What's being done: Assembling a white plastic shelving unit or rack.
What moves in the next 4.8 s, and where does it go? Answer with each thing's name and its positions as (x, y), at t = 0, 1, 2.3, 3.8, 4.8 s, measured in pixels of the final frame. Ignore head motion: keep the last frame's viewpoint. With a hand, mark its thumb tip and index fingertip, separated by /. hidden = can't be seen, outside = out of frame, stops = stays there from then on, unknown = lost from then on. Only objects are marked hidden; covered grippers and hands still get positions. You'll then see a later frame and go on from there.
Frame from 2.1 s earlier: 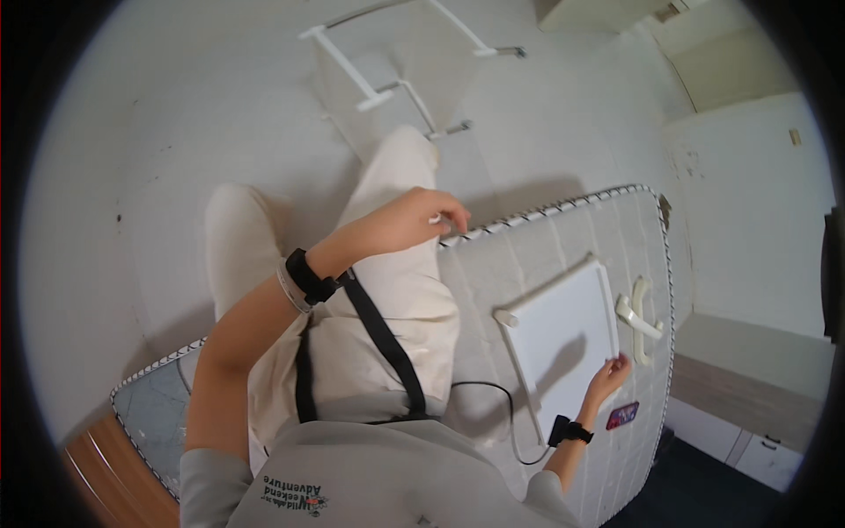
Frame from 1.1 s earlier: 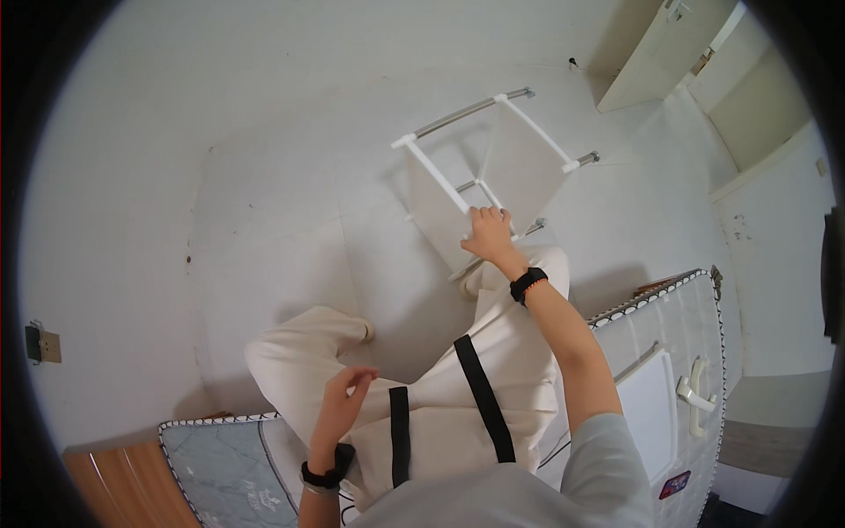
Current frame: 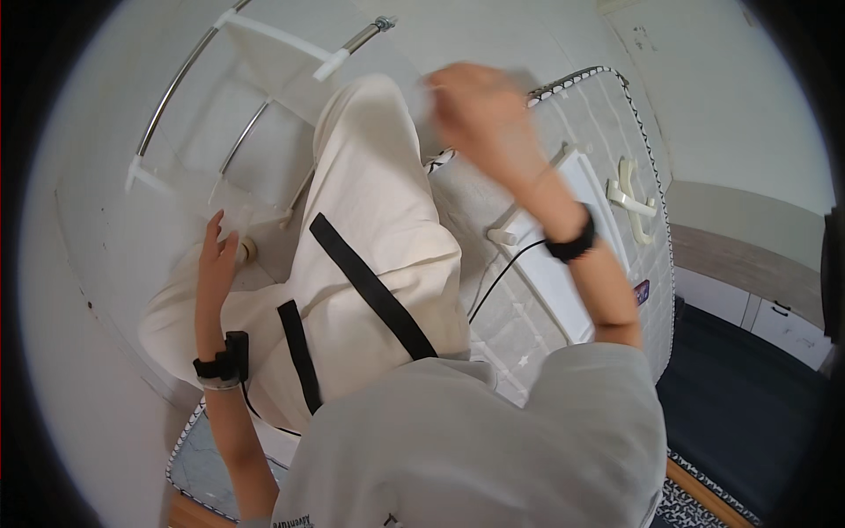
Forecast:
white plastic rack with chrome poles and caster wheels: (244, 125) (246, 120) (282, 145) (188, 162) (187, 163)
left hand: (233, 232)/(223, 212) (254, 224)/(239, 199) (169, 200)/(162, 206) (226, 157)/(215, 160) (227, 150)/(223, 167)

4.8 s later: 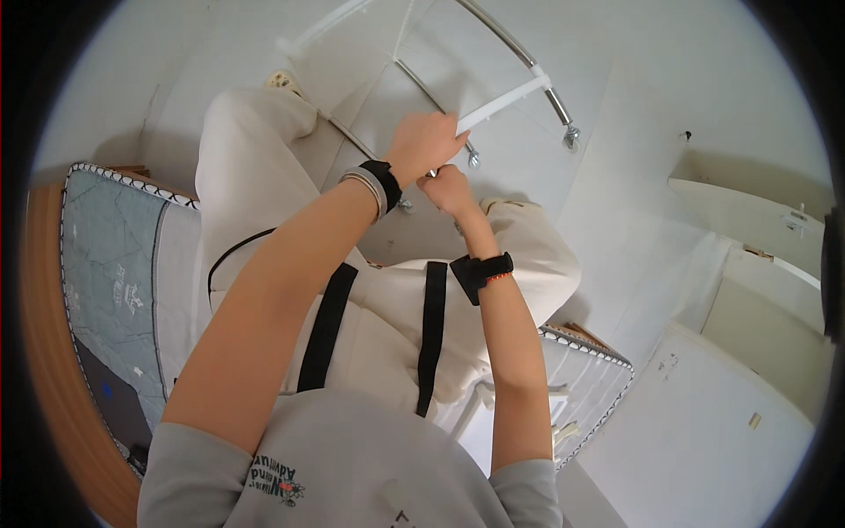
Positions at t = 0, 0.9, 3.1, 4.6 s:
white plastic rack with chrome poles and caster wheels: (409, 73) (411, 88) (417, 101) (433, 93)
left hand: (465, 139)/(444, 137) (462, 134)/(444, 133) (483, 126)/(460, 124) (485, 127)/(461, 125)
right hand: (417, 183)/(425, 184) (427, 176)/(434, 178) (450, 165)/(457, 167) (441, 162)/(451, 165)

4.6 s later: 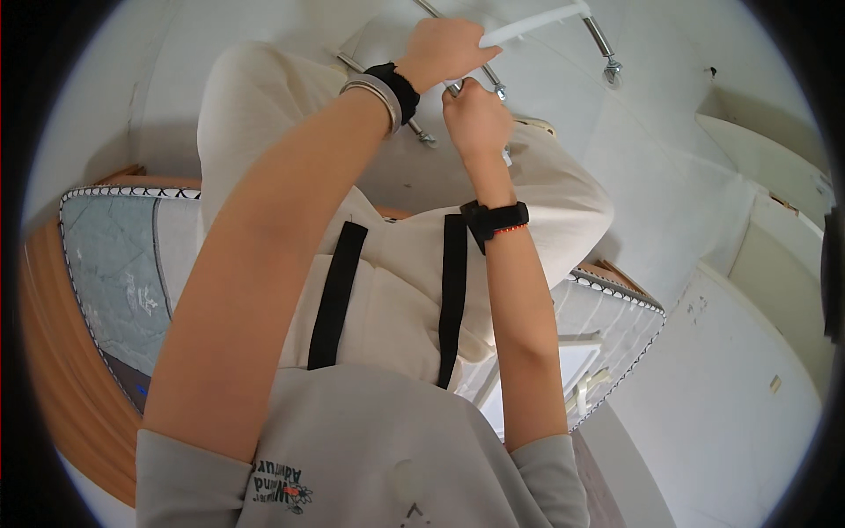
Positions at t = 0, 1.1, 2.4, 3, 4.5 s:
white plastic rack with chrome poles and caster wheels: (429, 20) (425, 17) (423, 6) stops
right hand: (449, 96)/(462, 98) (442, 96)/(458, 99) (427, 100)/(452, 105) (442, 93)/(455, 100) (450, 89)/(458, 94)

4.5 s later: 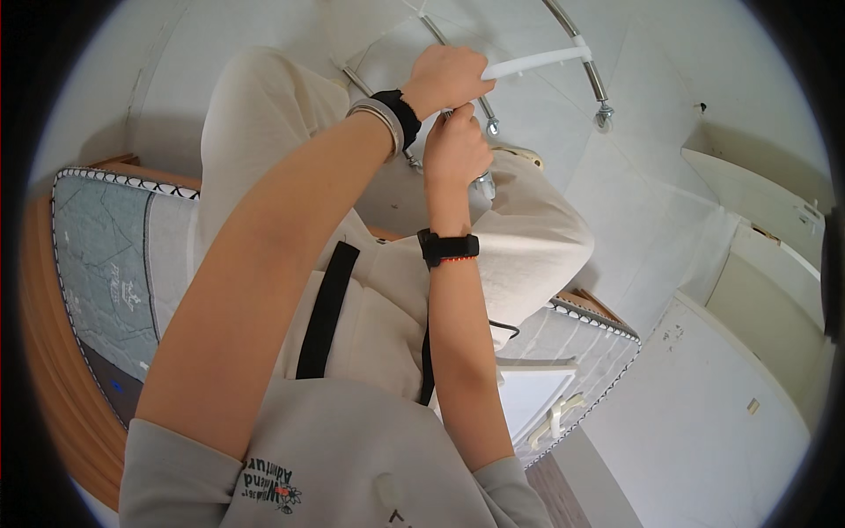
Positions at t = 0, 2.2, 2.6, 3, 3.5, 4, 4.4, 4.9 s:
white plastic rack with chrome poles and caster wheels: (433, 29) (448, 37) (457, 37) (455, 40) stops
left hand: (489, 85)/(471, 79) (526, 79)/(504, 77) stops
right hand: (450, 118)/(457, 123) (498, 117)/(508, 117) (502, 115)/(503, 121) (500, 112)/(503, 120) (501, 112)/(505, 122) (500, 115)/(504, 119) (493, 115)/(498, 118) (492, 123)/(499, 123)

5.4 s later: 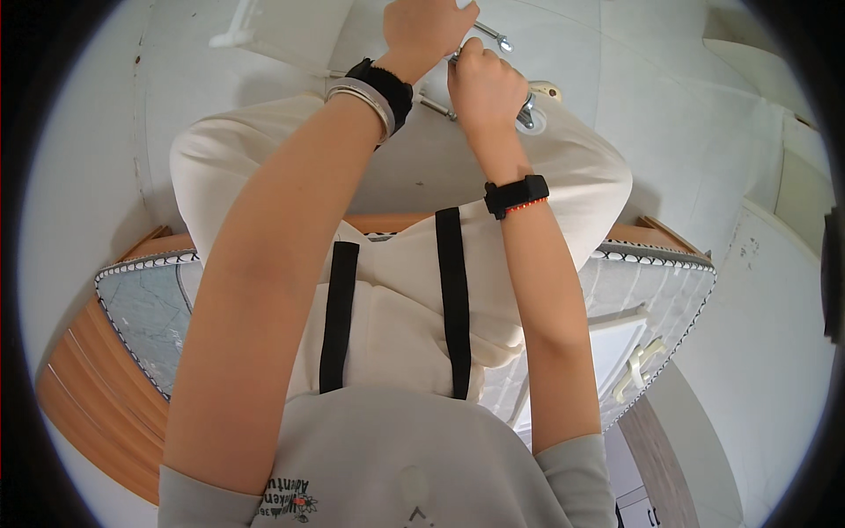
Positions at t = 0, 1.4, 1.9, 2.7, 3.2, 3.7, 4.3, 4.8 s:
white plastic rack with chrome poles and caster wheels: (363, 16) (369, 11) (365, 12) (367, 8) (366, 6) (364, 5) (360, 3) outside
right hand: (464, 63)/(472, 66) (460, 62)/(470, 62) (453, 68)/(467, 67) (482, 53)/(485, 44) (530, 75)/(514, 75) (515, 95)/(505, 102) (505, 106)/(520, 89) (522, 82)/(508, 106)

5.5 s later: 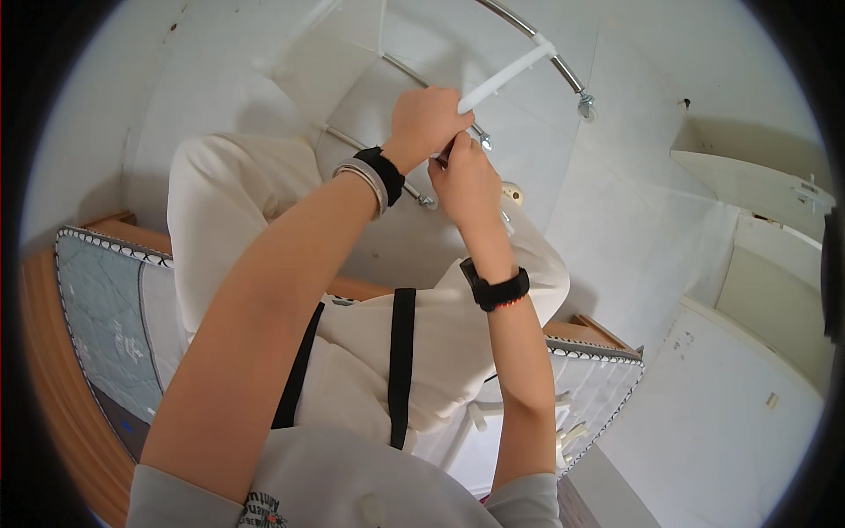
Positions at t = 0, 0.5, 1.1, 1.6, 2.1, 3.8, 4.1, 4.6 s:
white plastic rack with chrome poles and caster wheels: (391, 73) (396, 72) (393, 70) (390, 70) (390, 69) (463, 140) (461, 135) (454, 159)
left hand: (466, 114)/(450, 116) (465, 114)/(447, 113) (467, 118)/(451, 117) (468, 118)/(452, 120) (468, 116)/(451, 118) (372, 241)/(371, 206) (383, 91)/(375, 59) (362, 138)/(344, 143)
right hand: (434, 165)/(453, 153) (411, 167)/(429, 177) (419, 182)/(425, 179) (430, 163)/(440, 161) (432, 160)/(445, 165) (604, 178)/(601, 167) (624, 195)/(620, 169) (533, 143)/(544, 128)

